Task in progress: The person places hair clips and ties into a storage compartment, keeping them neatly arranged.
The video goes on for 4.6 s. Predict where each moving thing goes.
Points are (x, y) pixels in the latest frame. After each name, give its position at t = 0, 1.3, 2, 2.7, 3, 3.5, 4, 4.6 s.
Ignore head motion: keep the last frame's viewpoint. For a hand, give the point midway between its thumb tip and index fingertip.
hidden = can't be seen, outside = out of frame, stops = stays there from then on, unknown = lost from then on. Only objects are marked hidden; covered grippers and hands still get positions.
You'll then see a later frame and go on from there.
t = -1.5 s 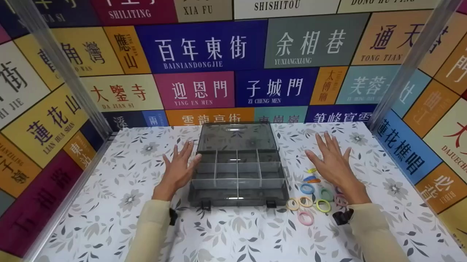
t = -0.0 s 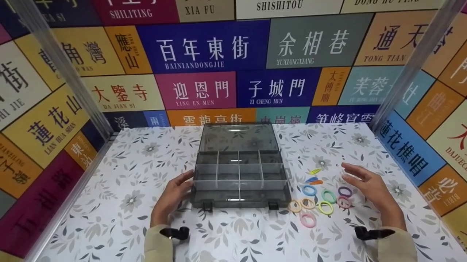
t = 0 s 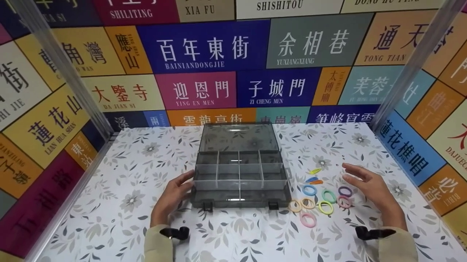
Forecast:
purple hair tie: (345, 191) (345, 191) (345, 191) (345, 190) (345, 190) (346, 189) (345, 182) (337, 177)
right hand: (348, 166) (348, 188) (345, 189) (344, 185) (346, 188) (347, 187) (346, 180) (340, 174)

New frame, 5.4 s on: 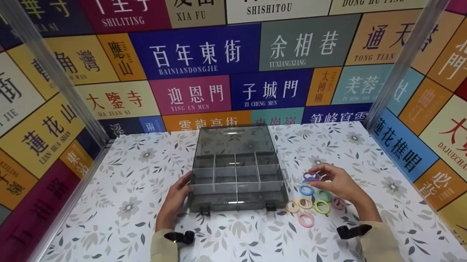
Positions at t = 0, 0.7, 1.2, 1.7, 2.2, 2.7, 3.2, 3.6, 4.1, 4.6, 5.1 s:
purple hair tie: (312, 176) (298, 175) (287, 178) (272, 180) (260, 184) (252, 183) (250, 189) (249, 200) stops
right hand: (315, 175) (302, 173) (290, 175) (275, 179) (263, 183) (255, 184) (254, 182) (254, 182) (266, 179) (301, 167) (325, 175)

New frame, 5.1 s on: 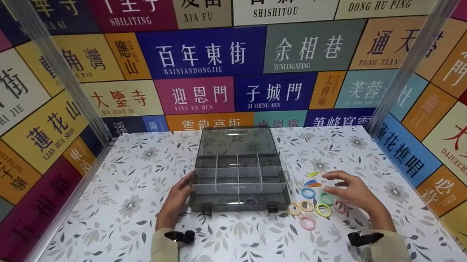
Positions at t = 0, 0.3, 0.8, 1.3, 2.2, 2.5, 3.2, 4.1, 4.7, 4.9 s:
mint green hair tie: (327, 199) (327, 199) (327, 199) (328, 198) (327, 196) (328, 195) (328, 195) (323, 181) (310, 182) (306, 183)
right hand: (327, 179) (329, 188) (330, 195) (327, 195) (327, 192) (327, 191) (328, 193) (324, 179) (312, 179) (308, 179)

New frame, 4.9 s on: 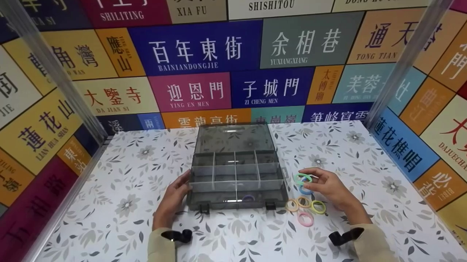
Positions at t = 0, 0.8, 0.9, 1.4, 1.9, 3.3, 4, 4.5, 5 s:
mint green hair tie: (304, 179) (283, 182) (281, 182) (272, 181) (259, 183) (250, 186) (249, 187) (245, 195) (243, 198)
right hand: (306, 175) (288, 181) (287, 181) (277, 179) (264, 180) (253, 184) (252, 185) (252, 185) (260, 183)

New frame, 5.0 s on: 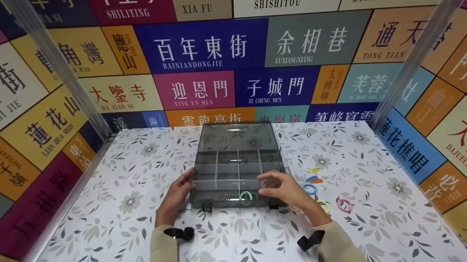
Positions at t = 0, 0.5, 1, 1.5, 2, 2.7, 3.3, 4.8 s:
blue hair tie: (310, 189) (310, 189) (310, 189) (310, 189) (310, 189) (310, 190) (310, 189) (305, 180)
right hand: (264, 182) (292, 181) (307, 181) (315, 179) (314, 181) (313, 186) (313, 186) (309, 177)

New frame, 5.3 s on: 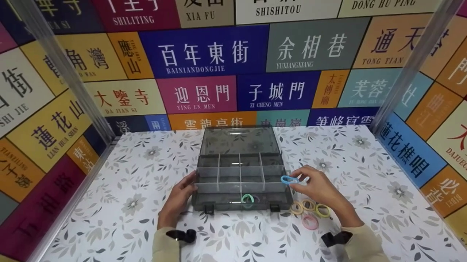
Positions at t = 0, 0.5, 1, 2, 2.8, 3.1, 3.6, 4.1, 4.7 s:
blue hair tie: (290, 180) (271, 178) (256, 184) (251, 193) stops
right hand: (293, 178) (274, 177) (260, 183) (255, 191) (262, 185) (277, 183) (312, 180) (337, 184) (347, 198)

